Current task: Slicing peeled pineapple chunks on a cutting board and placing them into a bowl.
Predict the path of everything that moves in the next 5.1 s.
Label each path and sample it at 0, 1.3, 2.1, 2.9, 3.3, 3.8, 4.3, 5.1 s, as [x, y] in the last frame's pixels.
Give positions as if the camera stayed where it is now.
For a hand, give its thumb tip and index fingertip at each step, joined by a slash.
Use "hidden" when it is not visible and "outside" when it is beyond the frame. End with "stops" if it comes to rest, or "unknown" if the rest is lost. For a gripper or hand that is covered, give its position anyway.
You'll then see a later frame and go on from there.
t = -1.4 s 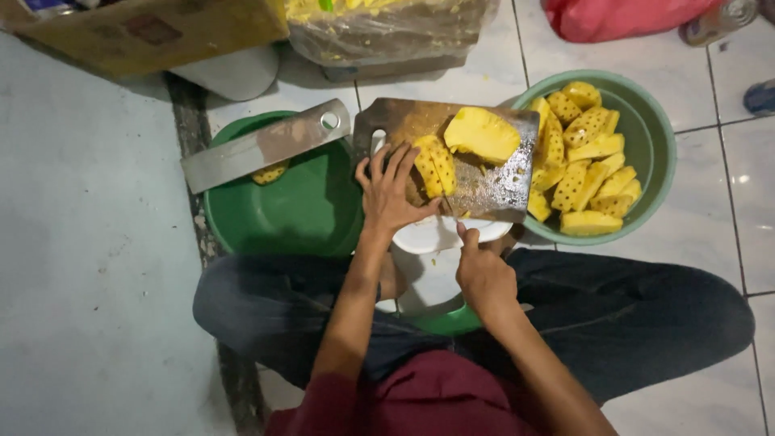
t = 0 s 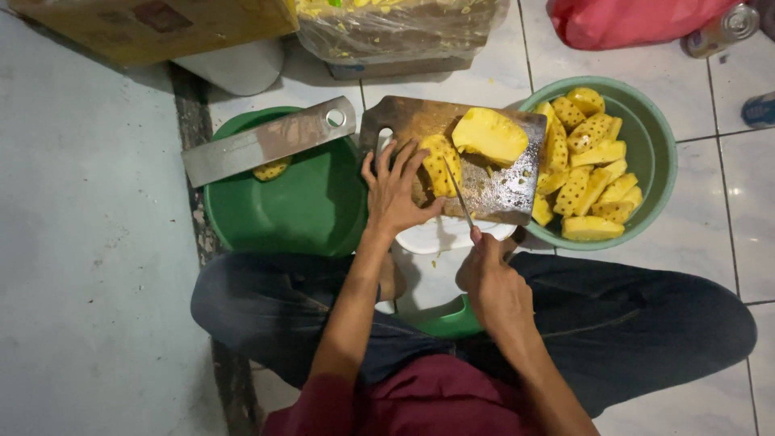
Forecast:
knife with pink handle: [467, 218] [458, 195] [479, 244] [459, 214] [454, 201] [475, 239] [448, 189] [492, 254]
long pineapple wedge: [434, 168] [433, 164] [433, 163] [430, 166] [431, 164] [431, 165] [429, 164] [424, 153]
left hand: [447, 197]/[429, 149] [442, 195]/[433, 150] [439, 195]/[427, 150] [440, 194]/[428, 152] [440, 196]/[427, 152] [438, 197]/[423, 152] [435, 195]/[425, 151] [438, 176]/[398, 137]
right hand: [475, 258]/[479, 238] [468, 220]/[465, 207] [484, 292]/[495, 265] [461, 240]/[466, 228] [462, 232]/[464, 220] [484, 287]/[494, 268] [457, 216]/[461, 206] [500, 309]/[510, 286]

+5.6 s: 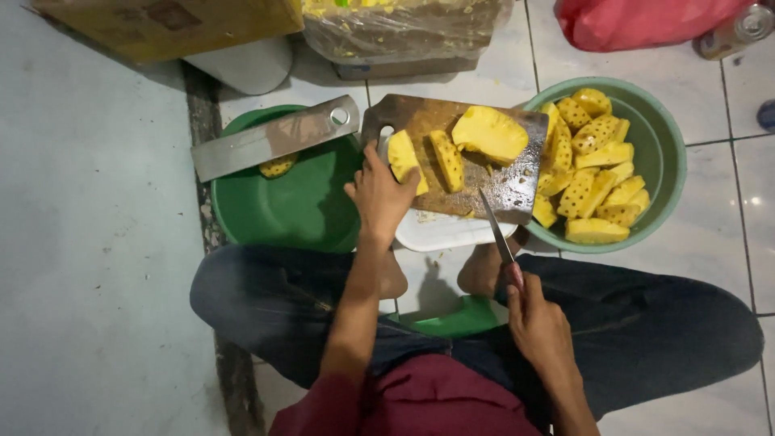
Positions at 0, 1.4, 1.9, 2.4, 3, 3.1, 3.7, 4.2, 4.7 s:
knife with pink handle: [504, 247] [635, 264] [627, 259] [619, 261] stops
long pineapple wedge: [406, 160] [553, 207] stops
speckled pineapple wedge: [446, 161] [445, 157] [432, 143] [417, 133] [385, 120] [385, 119] [476, 173] [585, 168] [585, 168]
large peeled pineapple chunk: [490, 133] [490, 133] [490, 133] [490, 133] [490, 133] [490, 133] [490, 133] [490, 133] [441, 106]
left hand: [415, 172]/[375, 144] [453, 152]/[406, 123] [443, 171]/[415, 121] [424, 155]/[403, 113] [394, 140]/[368, 116] [392, 136]/[373, 116] [461, 181]/[485, 154] [570, 172]/[551, 136] [469, 113]/[422, 70]
right hand: [512, 294]/[520, 280] [617, 303]/[604, 289] [608, 299]/[598, 285] [601, 301]/[593, 285] [597, 296]/[589, 280] [594, 297]/[588, 281] [592, 298]/[583, 282] [605, 304]/[591, 284] [603, 301]/[587, 284]

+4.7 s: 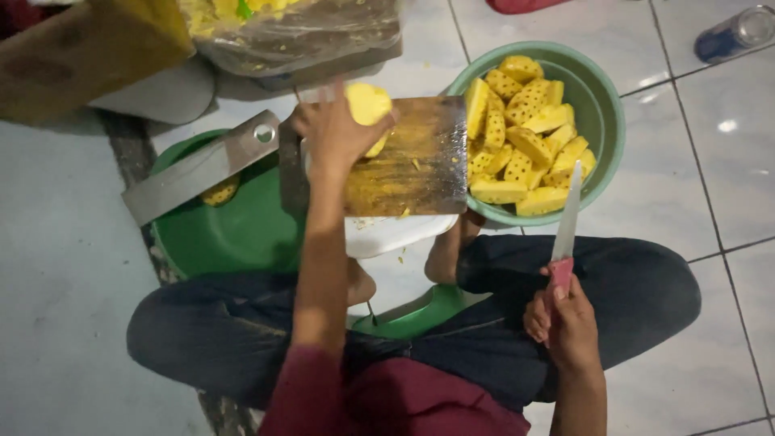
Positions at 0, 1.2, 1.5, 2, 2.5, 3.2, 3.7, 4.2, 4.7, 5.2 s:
knife with pink handle: [564, 240] [563, 237] [556, 237] [451, 218] [404, 193] [397, 189] [391, 188] [397, 184] [393, 183] [373, 161]
large peeled pineapple chunk: [367, 114] [372, 156] [357, 159] [376, 157] [375, 158] [381, 157] [380, 157] [379, 157] [378, 157] [370, 156]
left hand: [397, 116]/[343, 80] [387, 174]/[351, 150] [349, 180]/[337, 177] [401, 196]/[350, 142] [398, 191]/[361, 149] [399, 194]/[360, 145] [399, 194]/[359, 146] [388, 197]/[360, 146] [399, 190]/[362, 147] [348, 179]/[354, 145]
right hand: [560, 286]/[543, 270] [555, 282]/[546, 264] [551, 276]/[541, 263] [461, 255]/[461, 225] [433, 239]/[409, 193] [427, 249]/[403, 193] [418, 243]/[399, 190] [429, 237]/[403, 184] [430, 233]/[403, 184] [395, 198]/[380, 161]

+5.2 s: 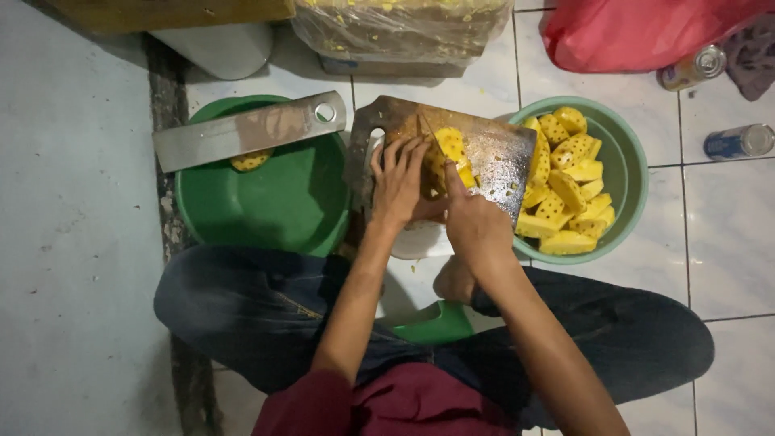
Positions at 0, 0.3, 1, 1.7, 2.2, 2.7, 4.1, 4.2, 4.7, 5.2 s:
knife with pink handle: [446, 161] [465, 200] [460, 193] [457, 181] [456, 181] [467, 211] [459, 193] [452, 178] [473, 225] [475, 232]
left hand: [409, 171]/[432, 141] [442, 197]/[430, 145] [440, 198]/[431, 145] [425, 199]/[435, 146] [434, 196]/[433, 153] [453, 195]/[432, 150] [443, 200]/[434, 148] [445, 198]/[432, 150] [450, 195]/[433, 148] [451, 194]/[433, 148]
right hand: [460, 202]/[449, 163] [489, 255]/[472, 201] [479, 249]/[467, 198] [475, 231]/[463, 183] [470, 226]/[461, 180] [481, 266]/[471, 213] [471, 230]/[460, 195] [466, 219]/[454, 180] [489, 273]/[476, 229] [482, 273]/[475, 239]

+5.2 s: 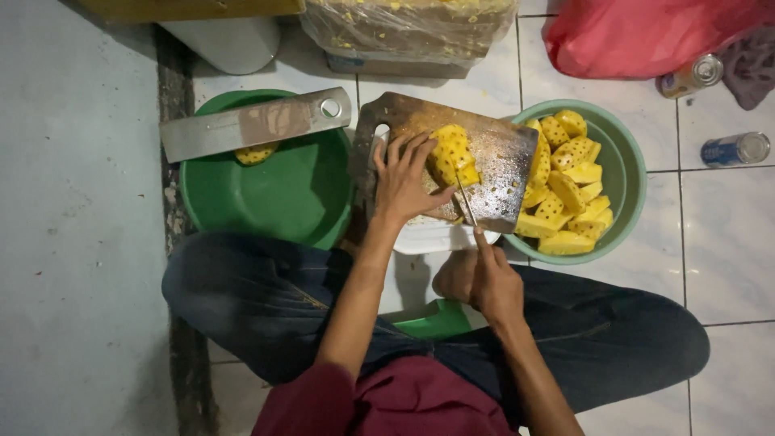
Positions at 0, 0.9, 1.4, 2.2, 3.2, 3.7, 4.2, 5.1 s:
knife with pink handle: [475, 225] [470, 209] [457, 175] [475, 242] [456, 169] [475, 226] [475, 226] [460, 178]
left hand: [452, 186]/[437, 141] [452, 189]/[435, 142] [439, 187]/[437, 139] [457, 190]/[433, 141] [437, 183]/[438, 136] [453, 187]/[435, 137] [453, 187]/[434, 141] [440, 186]/[435, 139]
right hand: [481, 266]/[475, 231] [482, 247]/[472, 213] [470, 215]/[460, 179] [482, 292]/[483, 259] [471, 214]/[460, 175] [483, 274]/[478, 234] [484, 269]/[479, 238] [470, 221]/[464, 178]

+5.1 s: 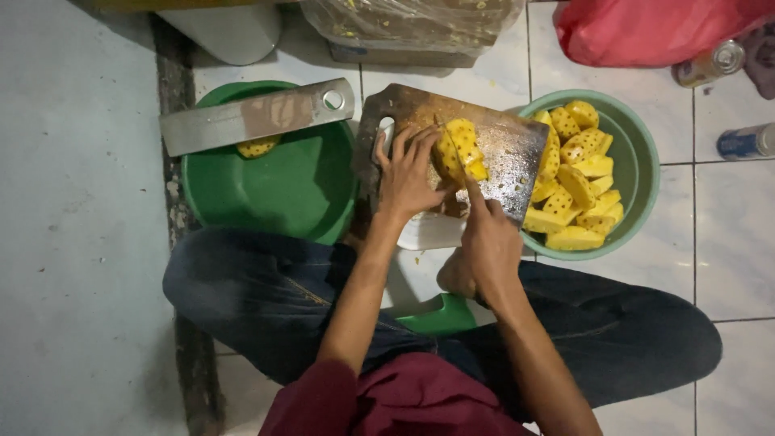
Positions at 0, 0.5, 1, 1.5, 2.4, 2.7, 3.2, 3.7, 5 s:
knife with pink handle: [465, 176] [481, 231] [486, 225] [461, 164] [487, 229] [480, 216] [480, 192] [482, 216] [473, 202]
right hand: [475, 220]/[470, 176] [489, 279]/[485, 242] [495, 265]/[488, 234] [474, 208]/[464, 167] [496, 273]/[490, 241] [488, 265]/[484, 225] [490, 236]/[484, 200] [493, 259]/[487, 222] [480, 253]/[480, 212]

